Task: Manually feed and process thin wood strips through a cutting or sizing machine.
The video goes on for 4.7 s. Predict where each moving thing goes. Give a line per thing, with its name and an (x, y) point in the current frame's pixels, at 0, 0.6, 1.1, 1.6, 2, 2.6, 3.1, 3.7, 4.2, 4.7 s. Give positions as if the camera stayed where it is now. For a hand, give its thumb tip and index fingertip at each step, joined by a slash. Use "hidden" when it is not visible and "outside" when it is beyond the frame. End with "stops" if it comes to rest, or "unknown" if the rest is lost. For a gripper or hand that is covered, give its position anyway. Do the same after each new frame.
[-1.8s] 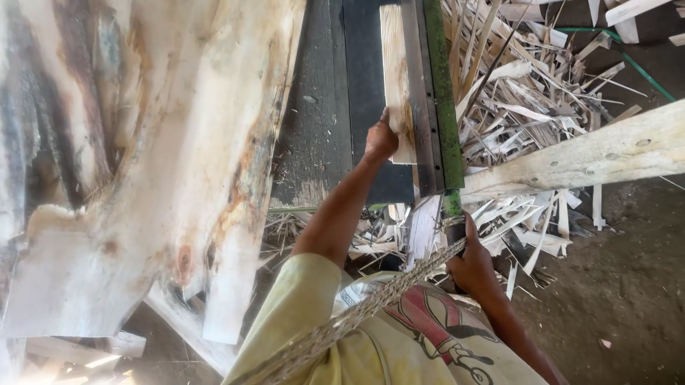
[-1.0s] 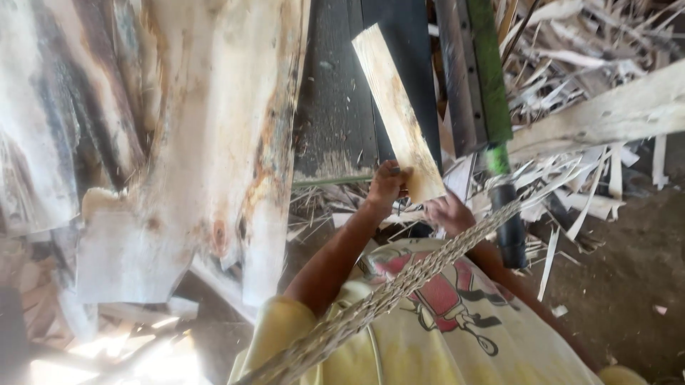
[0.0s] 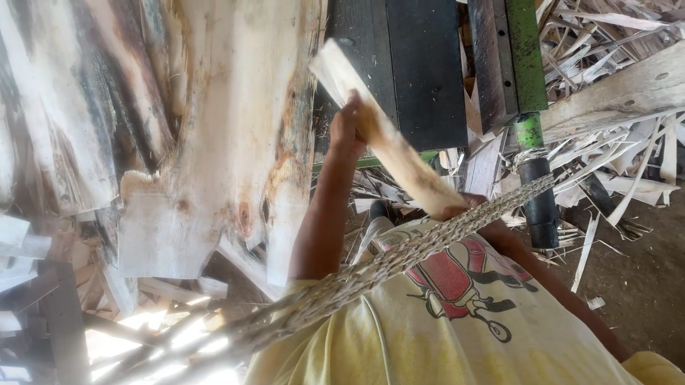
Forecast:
narrow wood veneer strip: (385, 137) (431, 102) (443, 107) (454, 74) (452, 58) (434, 48) (435, 48) (369, 100) (314, 154) (220, 208)
green cutter blade lever with black handle: (518, 48) (518, 48) (518, 48) (521, 44) (502, 59) (469, 60) (508, 53) (492, 21) (470, 16) (470, 16)
left hand: (351, 93)/(361, 105) (445, 133)/(441, 125) (444, 167)/(435, 157) (451, 119)/(435, 96) (454, 102)/(438, 78) (441, 92)/(422, 70) (417, 86)/(412, 76) (377, 143)/(376, 134) (318, 163)/(320, 164) (155, 210)/(174, 199)
right hand: (447, 203)/(446, 201) (454, 190)/(449, 193) (468, 179)/(463, 180) (517, 203)/(548, 152) (510, 215)/(531, 167) (484, 201)/(496, 170) (514, 205)/(535, 182) (507, 189)/(506, 170) (393, 203)/(394, 189) (301, 231)/(301, 226)

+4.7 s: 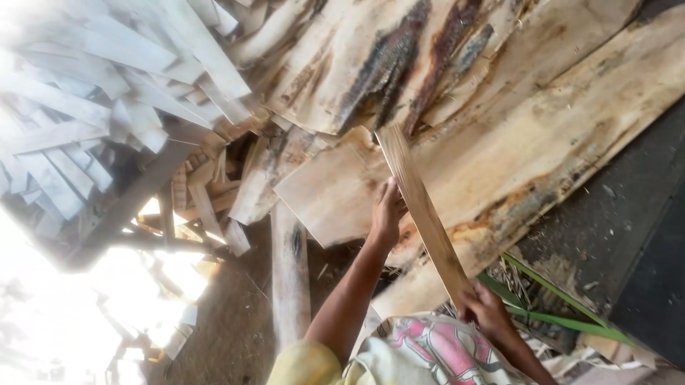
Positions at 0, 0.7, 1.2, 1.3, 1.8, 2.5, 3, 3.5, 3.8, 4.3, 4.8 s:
large bark-edged veneer sheet: (503, 144) (480, 150) (479, 143) (492, 135) (549, 183) (577, 208) (592, 222) (605, 225) (592, 217) (605, 208) (609, 209)
left hand: (398, 181)/(407, 182) (394, 244)/(382, 245) (402, 253)/(399, 253) (415, 246)/(415, 247) (386, 222)/(373, 192) (422, 257)/(418, 257) (433, 259)/(424, 267) (449, 255)/(446, 259) (455, 269)/(448, 270) (454, 251)/(444, 246) (461, 250)/(452, 248)
right hand: (462, 292)/(458, 284) (457, 257)/(465, 257) (436, 260)/(452, 262) (462, 248)/(471, 245) (568, 330)/(572, 331) (615, 379)/(623, 370) outside outside outside outside outside

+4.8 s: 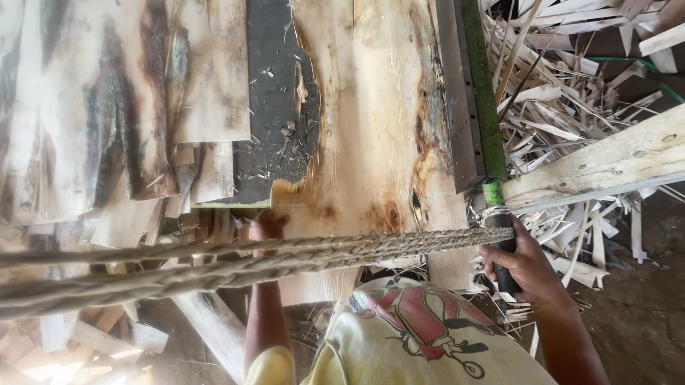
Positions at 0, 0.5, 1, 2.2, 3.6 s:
green cutter blade lever with black handle: (478, 102) (482, 97) (481, 96) (466, 115) (474, 94)
large bark-edged veneer sheet: (372, 118) (372, 107) (369, 102) (368, 113) (371, 114)
left hand: (289, 219)/(279, 223) (296, 210)/(283, 196) (280, 186)/(276, 189) (286, 186)/(282, 188) (290, 191)/(268, 176)
right hand: (483, 249)/(489, 221) (491, 250)/(498, 217) (495, 249)/(501, 213) (475, 252)/(479, 232) (469, 260)/(463, 261)

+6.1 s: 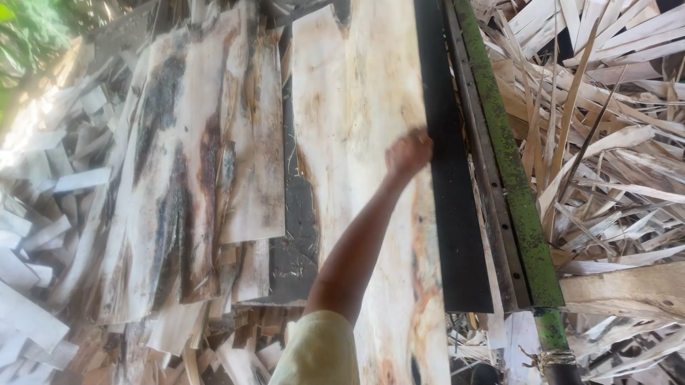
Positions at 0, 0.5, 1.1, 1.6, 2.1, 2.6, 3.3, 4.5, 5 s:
large bark-edged veneer sheet: (369, 192) (366, 212) (354, 217) (373, 227) (371, 238) (395, 215) (395, 221) (382, 206) (372, 197)
left hand: (423, 140)/(415, 125) (368, 231)/(350, 213) (323, 260)/(321, 257) (341, 277)/(313, 268) (323, 283)/(313, 292) (360, 273)/(343, 256) (364, 270)/(353, 258) (359, 259)/(350, 252) (356, 258)/(347, 246)

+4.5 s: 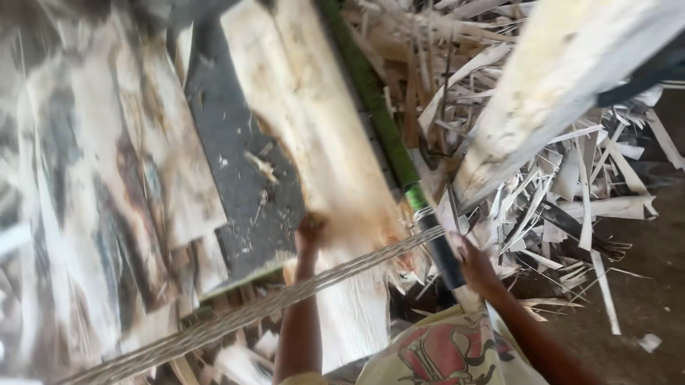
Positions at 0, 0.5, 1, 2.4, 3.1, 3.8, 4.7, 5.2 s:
green cutter blade lever with black handle: (377, 112) (377, 112) (377, 112) (368, 88) (384, 111) (367, 114) (357, 100) (355, 92)
large bark-edged veneer sheet: (332, 166) (321, 159) (322, 155) (317, 161) (336, 159) (337, 172) (327, 163) (317, 167)
long veneer offcut strip: hidden (404, 173) (413, 175) hidden hidden hidden hidden (420, 168)
left hand: (327, 218)/(318, 215) (325, 214)/(313, 209) (327, 230)/(316, 224) (326, 222)/(311, 214) (329, 223)/(322, 220) (329, 222)/(309, 212) (331, 212)/(323, 205) (330, 207)/(316, 198)
right hand: (460, 253)/(455, 236) (455, 293)/(460, 283) (462, 287)/(468, 291) (427, 258)/(436, 220) (443, 250)/(450, 218) (435, 256)/(441, 231) (415, 252)/(423, 221) (408, 259)/(414, 226)

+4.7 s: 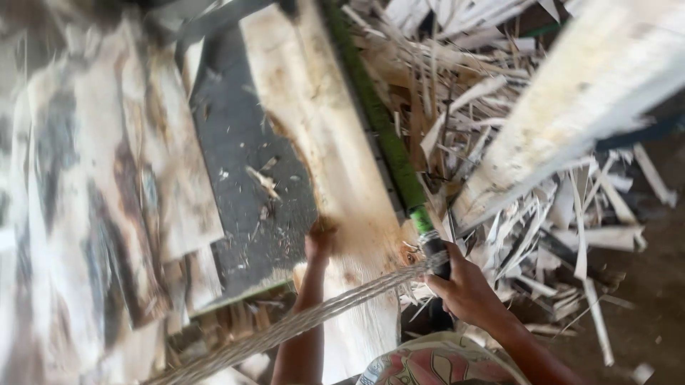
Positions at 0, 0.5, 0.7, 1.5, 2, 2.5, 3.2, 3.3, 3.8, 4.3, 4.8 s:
green cutter blade lever with black handle: (377, 118) (364, 114) (363, 113) (403, 149) (392, 139) (392, 132) (388, 130) (385, 133) (379, 131) (358, 113) (375, 136)
large bark-edged veneer sheet: (337, 176) (326, 179) (329, 173) (354, 185) (347, 182) (355, 186) (356, 170) (356, 171) (352, 167) (336, 167) (348, 172)
left hand: (337, 226)/(329, 218) (337, 220)/(322, 210) (339, 218)/(322, 209) (349, 215)/(338, 212) (343, 217)/(328, 210) (349, 225)/(331, 213) (358, 205)/(338, 192) (357, 204)/(339, 191) (356, 201)/(340, 188) (354, 202)/(330, 182) (355, 203)/(334, 187)
right hand: (427, 274)/(436, 243) (421, 281)/(427, 247) (424, 279)/(430, 248) (428, 286)/(432, 267) (422, 282)/(435, 249) (426, 285)/(435, 255) (420, 287)/(432, 253) (418, 287)/(430, 254) (419, 288)/(427, 260) (424, 286)/(431, 258) (422, 288)/(435, 263)

